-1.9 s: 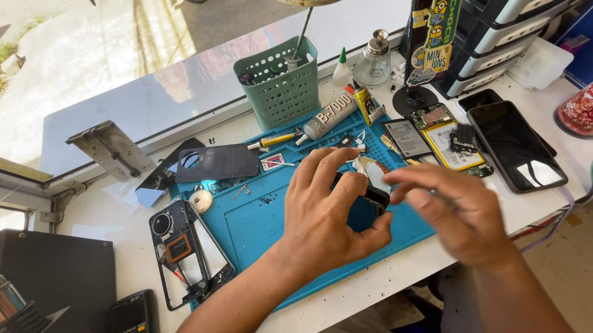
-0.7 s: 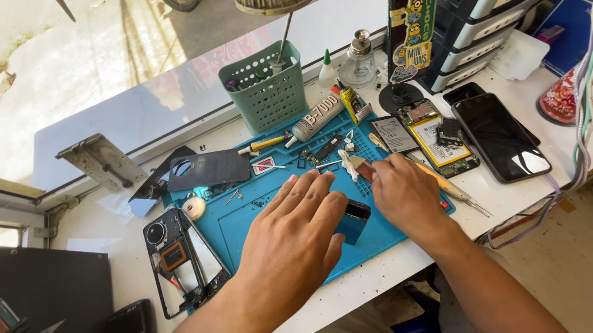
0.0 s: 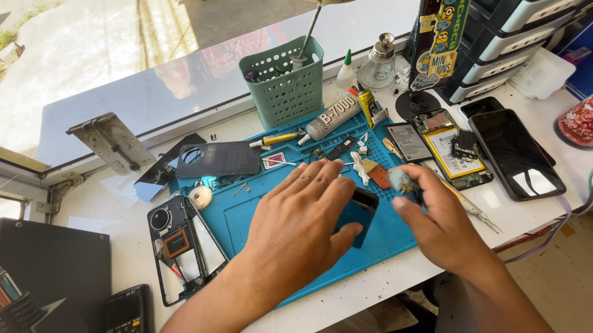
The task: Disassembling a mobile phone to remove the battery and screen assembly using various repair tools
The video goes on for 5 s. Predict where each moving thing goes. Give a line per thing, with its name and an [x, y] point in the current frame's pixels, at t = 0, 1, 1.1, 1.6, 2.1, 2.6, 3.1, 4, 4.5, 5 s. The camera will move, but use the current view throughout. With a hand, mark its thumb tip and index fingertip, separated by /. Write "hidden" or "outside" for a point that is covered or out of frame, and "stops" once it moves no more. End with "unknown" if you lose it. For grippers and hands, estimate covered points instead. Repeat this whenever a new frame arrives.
black phone frame: [359, 213] [362, 210] [364, 210] [369, 211] [369, 203] [364, 200] [350, 191] [362, 205] [375, 203] [371, 203]
copper-backed phone screen with flex cable: [354, 216] [357, 214] [359, 214] [363, 217] [362, 212] [357, 210] [345, 201] [350, 216] [353, 215] [347, 214]
small translucent squeeze bottle: [405, 183] [420, 209] [415, 214] [402, 213] [383, 218] hidden hidden hidden hidden [378, 253]
left hand: [357, 232]/[346, 194] [357, 227]/[349, 186] [359, 228]/[352, 186] [360, 231]/[357, 189] [356, 223]/[353, 186] [396, 217]/[342, 195] [369, 187]/[329, 188] [369, 215]/[350, 197] [372, 222]/[358, 200] [367, 225]/[354, 197]
right hand: [398, 196]/[392, 171] [412, 211]/[400, 225] [402, 217]/[406, 237] [400, 219]/[401, 228] [387, 224]/[391, 231] [385, 237]/[401, 255] [373, 241]/[382, 250] [364, 255]/[366, 252] [362, 248]/[360, 246] [360, 249]/[362, 238]

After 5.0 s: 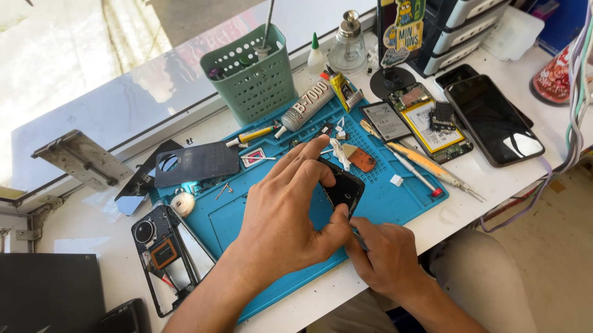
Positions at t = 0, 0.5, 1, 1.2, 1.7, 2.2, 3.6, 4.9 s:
black phone frame: [344, 190] [326, 192] [346, 194] [352, 182] [356, 188] [357, 184] [369, 177] [399, 178]
copper-backed phone screen with flex cable: [321, 203] [306, 189] [323, 196] [331, 190] [333, 185] [341, 169] [322, 154] [310, 162]
small translucent squeeze bottle: [359, 238] [368, 184] [365, 156] stops
left hand: [342, 212]/[326, 186] [333, 195]/[312, 169] [326, 214]/[347, 174] [347, 220]/[342, 141] [336, 198]/[345, 153] [330, 185]/[343, 165] [320, 171]/[330, 162] [293, 155]/[324, 135]
right hand: [346, 235]/[348, 224] [380, 190]/[377, 178] [332, 236]/[329, 196] [333, 224]/[325, 175] [330, 223]/[333, 200] [337, 209]/[343, 188] [348, 203]/[351, 161] [389, 217]/[379, 151]

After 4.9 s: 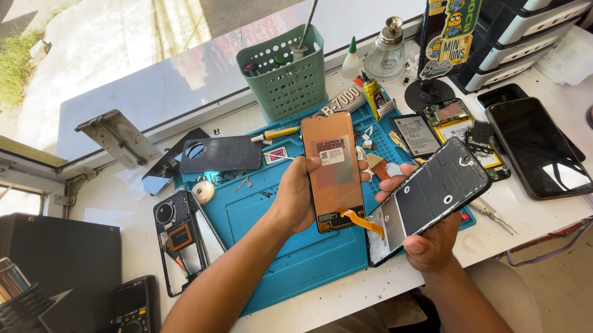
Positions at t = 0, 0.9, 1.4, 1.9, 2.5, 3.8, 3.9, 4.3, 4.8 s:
black phone frame: [426, 200] [430, 200] [427, 204] [424, 206] [421, 209] [418, 202] [423, 200] [457, 200] [455, 200]
copper-backed phone screen with flex cable: [334, 170] [334, 171] [334, 174] [335, 176] [339, 179] [341, 180] [341, 180] [341, 185] [344, 194]
left hand: [318, 160]/[351, 144] [322, 160]/[359, 145] [324, 162]/[359, 145] [326, 168]/[361, 148] [332, 172]/[366, 157] [332, 178]/[367, 166] [334, 178]/[367, 167] [330, 173]/[371, 169] [337, 176]/[377, 180]
right hand: [411, 240]/[407, 168] [408, 238]/[420, 168] [406, 242]/[410, 170] [395, 249]/[404, 174] [394, 254]/[401, 175] [389, 240]/[411, 172] [396, 239]/[414, 171] [434, 242]/[435, 164] [434, 243]/[434, 163]

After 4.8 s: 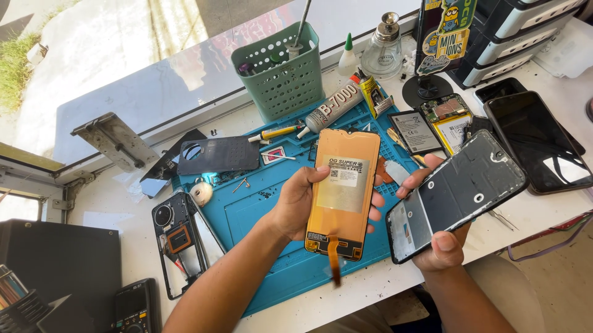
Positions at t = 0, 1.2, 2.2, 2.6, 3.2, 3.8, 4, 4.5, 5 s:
black phone frame: [454, 196] [440, 197] [419, 197] stops
copper-backed phone screen with flex cable: [342, 192] [338, 191] [335, 194] [356, 182] [360, 192] stops
left hand: [334, 174]/[375, 178] [302, 151]/[373, 175] [316, 161]/[365, 179] [350, 195]/[374, 181] [362, 217]/[365, 184] [369, 220]/[362, 177] [370, 220]/[362, 175] [372, 224]/[359, 173] [371, 226]/[368, 184]
right hand: [433, 240]/[432, 159] [424, 234]/[421, 163] [402, 230]/[407, 164] stops

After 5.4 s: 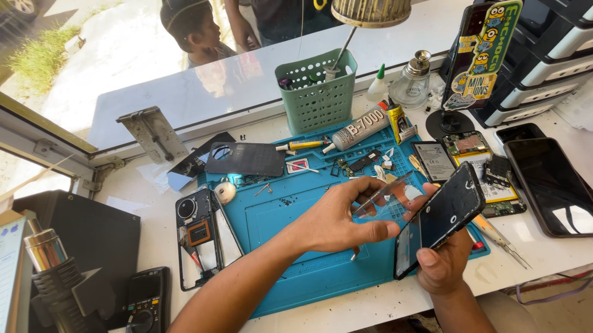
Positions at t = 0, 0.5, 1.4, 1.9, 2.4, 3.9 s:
black phone frame: [438, 220] [435, 219] [429, 217] [430, 217] [429, 217] [424, 219]
copper-backed phone screen with flex cable: [380, 199] [310, 163] [241, 147] [226, 147] [227, 146] [233, 170]
left hand: [395, 227]/[392, 196] [290, 119]/[332, 138] [209, 130]/[206, 134] [188, 127]/[182, 135] [188, 115]/[174, 119] [407, 292]/[399, 188]
right hand: [424, 249]/[429, 188] [423, 244]/[427, 186] [420, 240]/[423, 187] [420, 237]/[425, 186] [417, 238]/[425, 186] [415, 244]/[413, 190]

